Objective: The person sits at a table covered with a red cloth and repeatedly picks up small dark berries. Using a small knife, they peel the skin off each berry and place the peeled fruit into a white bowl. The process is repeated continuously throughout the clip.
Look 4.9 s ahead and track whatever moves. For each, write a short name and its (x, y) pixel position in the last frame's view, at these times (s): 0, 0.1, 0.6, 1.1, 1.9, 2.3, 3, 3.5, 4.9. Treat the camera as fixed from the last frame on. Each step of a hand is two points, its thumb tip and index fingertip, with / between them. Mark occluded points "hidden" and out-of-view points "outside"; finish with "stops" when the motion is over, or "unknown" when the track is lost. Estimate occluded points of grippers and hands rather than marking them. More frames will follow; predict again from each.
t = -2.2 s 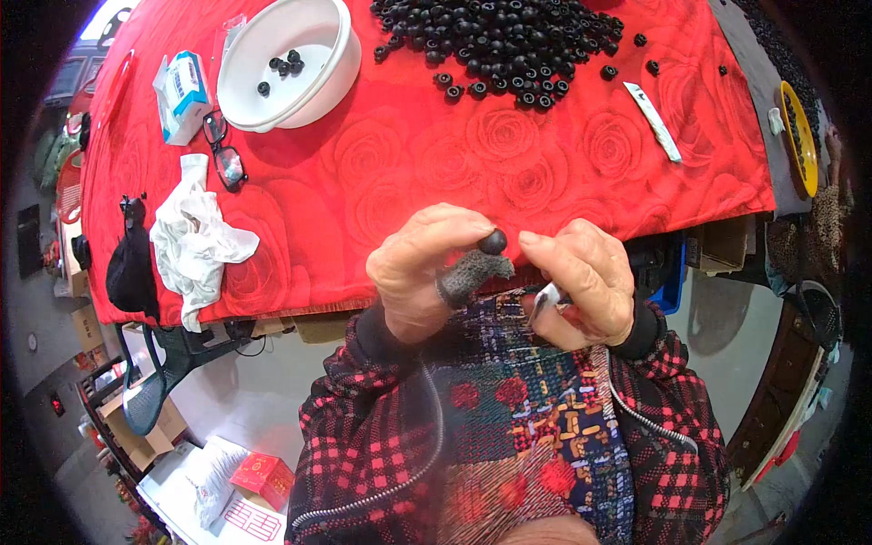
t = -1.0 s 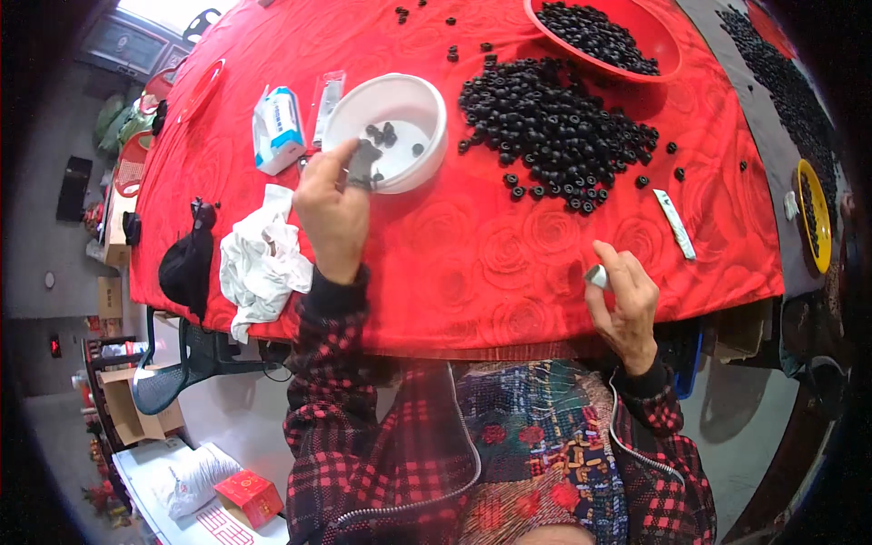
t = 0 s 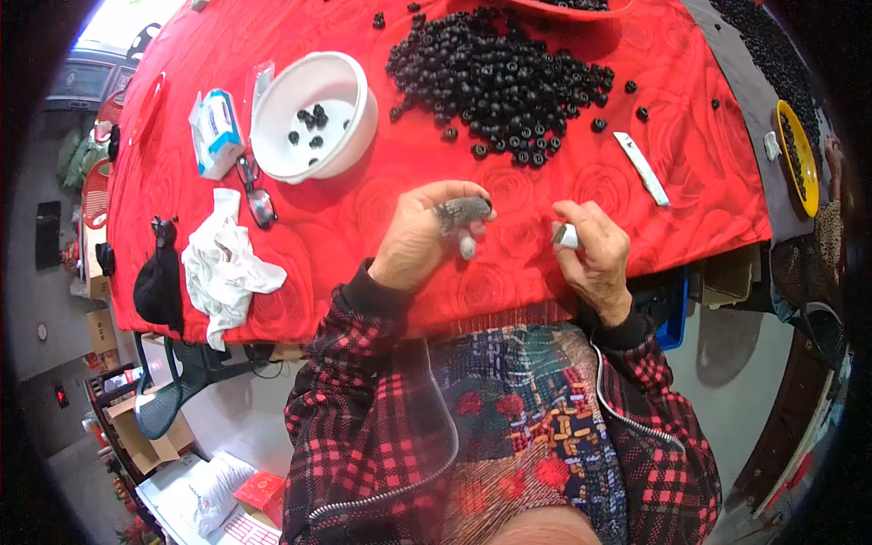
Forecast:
small knife with white handle: (565, 236) (575, 244) (539, 281) (544, 332) (527, 270) (526, 267) (527, 267) (539, 281) (523, 322)
small dark berry: (486, 208) (496, 230) (508, 272) (510, 295) (506, 281) (508, 276) (509, 276) (492, 254) (502, 275)
left hand: (464, 194)/(486, 193) (459, 214)/(490, 210) (485, 261)/(510, 261) (504, 302)/(520, 280) (485, 286)/(503, 266) (486, 281)/(505, 263) (490, 277)/(508, 263) (476, 253)/(494, 255) (494, 293)/(508, 273)
right hand: (559, 234)/(562, 204) (549, 245)/(552, 215) (511, 293)/(506, 263) (512, 311)/(512, 284) (532, 280)/(527, 253) (532, 279)/(527, 249) (533, 275)/(526, 251) (540, 289)/(530, 265) (516, 308)/(511, 282)

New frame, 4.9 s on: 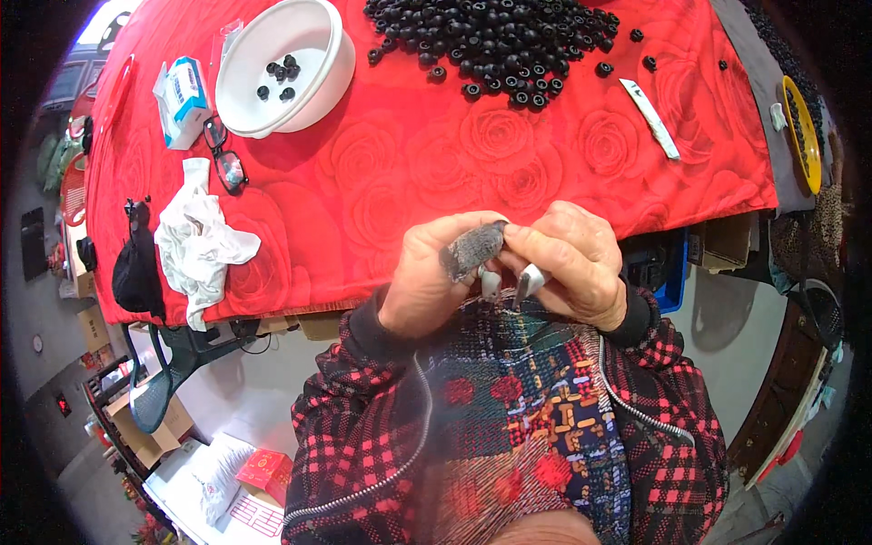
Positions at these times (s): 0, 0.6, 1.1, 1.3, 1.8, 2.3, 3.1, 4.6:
small knife with white handle: (529, 282) (521, 216) (523, 217) (523, 218) (524, 215) (538, 212) (527, 193) (519, 207)
small dark berry: (501, 229) (501, 230) (505, 231) (506, 231) (507, 229) (494, 209) (270, 104) (270, 104)
small dark berry: (471, 91) (471, 91) (471, 91) (471, 91) (471, 91) (471, 91) (471, 91) (479, 220)
left hand: (493, 249)/(508, 226) (473, 236)/(499, 221) (477, 238)/(503, 224) (477, 237)/(505, 224) (480, 228)/(508, 222) (480, 224)/(499, 213) (255, 117)/(248, 98) (475, 247)/(487, 207)
right hand: (520, 265)/(514, 236) (525, 229)/(517, 198) (529, 229)/(516, 198) (530, 232)/(516, 201) (527, 228)/(517, 203) (527, 229)/(524, 191) (528, 199)/(528, 174) (522, 224)/(520, 194)

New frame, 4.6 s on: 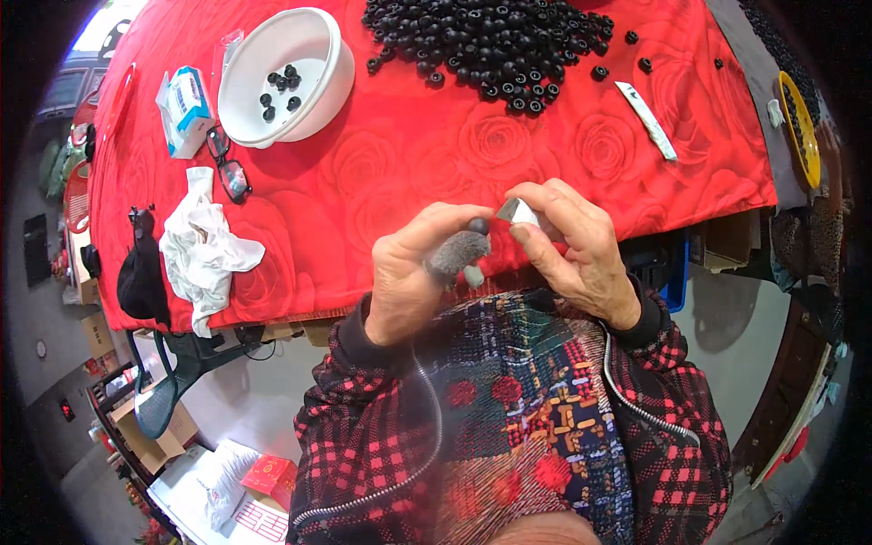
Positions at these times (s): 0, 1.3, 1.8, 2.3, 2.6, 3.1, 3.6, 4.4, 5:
small knife with white handle: (518, 213) (507, 214) (508, 213) (509, 216) (483, 274) (515, 217) (528, 270) (512, 218) (513, 220)
small dark berry: (478, 226) (483, 225) (483, 223) (487, 229) (472, 206) (488, 223) (498, 265) (491, 237) (496, 234)
left hand: (475, 253)/(486, 213) (475, 247)/(490, 213) (473, 229)/(485, 209) (471, 235)/(488, 218) (457, 215)/(478, 203) (478, 230)/(477, 202) (484, 290)/(500, 265) (476, 246)/(491, 222) (480, 243)/(495, 220)
right hand: (520, 229)/(519, 199) (511, 230)/(507, 199) (514, 229)/(509, 201) (513, 234)/(508, 205) (498, 280)/(492, 255) (490, 236)/(489, 209) (502, 275)/(490, 251) (521, 229)/(511, 201) (522, 232)/(511, 208)

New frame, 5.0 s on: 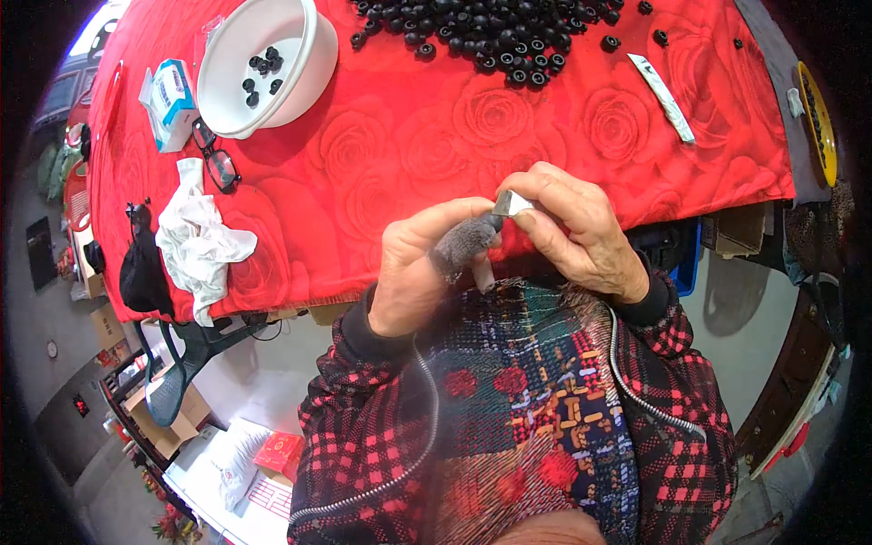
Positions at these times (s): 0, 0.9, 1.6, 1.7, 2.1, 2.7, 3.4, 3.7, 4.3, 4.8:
small knife with white handle: (512, 204) (513, 201) (510, 200) (510, 199) (532, 237) (499, 240) (544, 178) (541, 172) (533, 175) (553, 199)
small dark berry: (493, 221) (493, 214) (491, 214) (491, 212) (472, 191) (485, 220) (268, 108) hidden hidden hidden
small dark berry: (425, 52) (425, 52) (425, 52) (425, 52) (425, 52) (425, 52) (425, 52) (425, 52) (429, 46) (480, 193)
left hand: (476, 230)/(493, 204) (477, 226)/(492, 198) (477, 226)/(492, 201) (478, 224)/(491, 202) (452, 197)/(473, 180) (483, 243)/(502, 212) (261, 130)/(250, 101) (249, 82)/(236, 64) (430, 58)/(430, 38) (464, 202)/(482, 177)
right hand: (522, 218)/(510, 191) (520, 214)/(510, 190) (520, 215)/(508, 190) (519, 214)/(508, 190) (529, 258)/(513, 228) (501, 243)/(494, 209) (542, 183)/(543, 153) (542, 179)/(543, 150) (538, 184)/(539, 152) (535, 219)/(528, 174)

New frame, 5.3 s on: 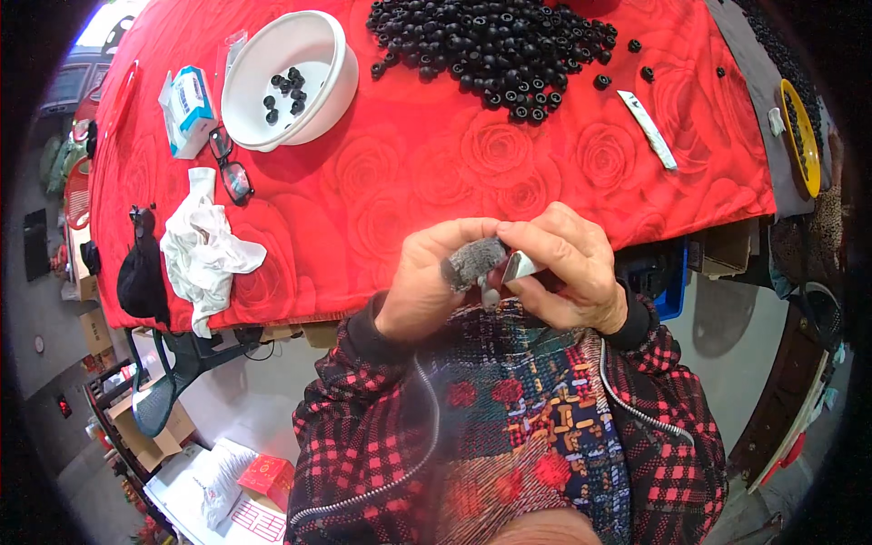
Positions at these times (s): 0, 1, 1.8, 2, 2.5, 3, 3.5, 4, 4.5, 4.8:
small knife with white handle: (519, 267) (525, 226) (524, 232) (524, 233) (521, 231) (536, 214) (535, 256) (534, 290) (522, 221) (518, 222)
small dark berry: (501, 243) (505, 238) (510, 243) (509, 244) (506, 242) (487, 212) (502, 250) (501, 240) stops
left hand: (489, 246)/(506, 228) (484, 242)/(503, 224) (481, 242)/(507, 228) (482, 244)/(507, 230) (480, 237)/(506, 228) (477, 230)/(481, 199) (486, 252)/(500, 243) (489, 257)/(505, 231) (475, 245)/(494, 223) (475, 243)/(495, 220)
right hand: (520, 275)/(508, 229) (527, 242)/(527, 208) (528, 246)/(524, 216) (528, 244)/(521, 215) (526, 242)/(519, 212) (509, 237)/(512, 202) (503, 264)/(501, 240) (515, 266)/(514, 240) (530, 234)/(524, 205) (526, 236)/(520, 207)

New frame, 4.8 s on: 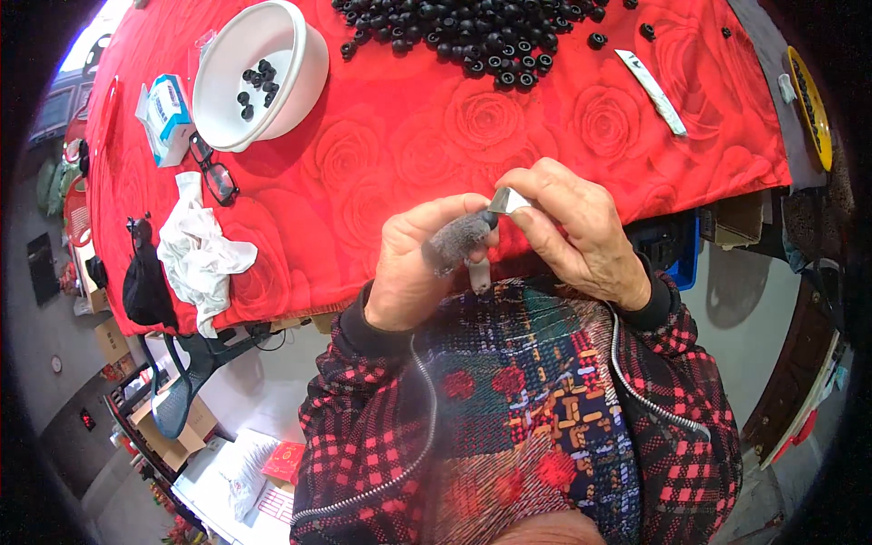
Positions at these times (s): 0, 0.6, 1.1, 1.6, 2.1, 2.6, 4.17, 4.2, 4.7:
small knife with white handle: (510, 202) (510, 198) (511, 201) (541, 226) (496, 250) (532, 168) (518, 186) (518, 187) (531, 208)
small dark berry: (488, 218) (489, 214) (493, 218) (464, 198) (474, 218) (289, 77) hidden hidden hidden
small dark berry: hidden hidden hidden hidden hidden hidden (395, 134) (395, 134) (477, 203)
left hand: (464, 227)/(485, 199) (463, 224)/(487, 199) (471, 223)/(492, 203) (443, 201)/(473, 190) (461, 219)/(484, 208) (238, 104)/(216, 87) (406, 164)/(383, 150) (406, 164)/(384, 148) (439, 193)/(471, 182)
right hand: (520, 216)/(510, 185) (521, 212)/(510, 184) (520, 215)/(512, 189) (528, 249)/(513, 218) (496, 238)/(484, 209) (534, 174)/(536, 150) (527, 191)/(528, 169) (527, 190)/(528, 168) (500, 221)/(506, 186)

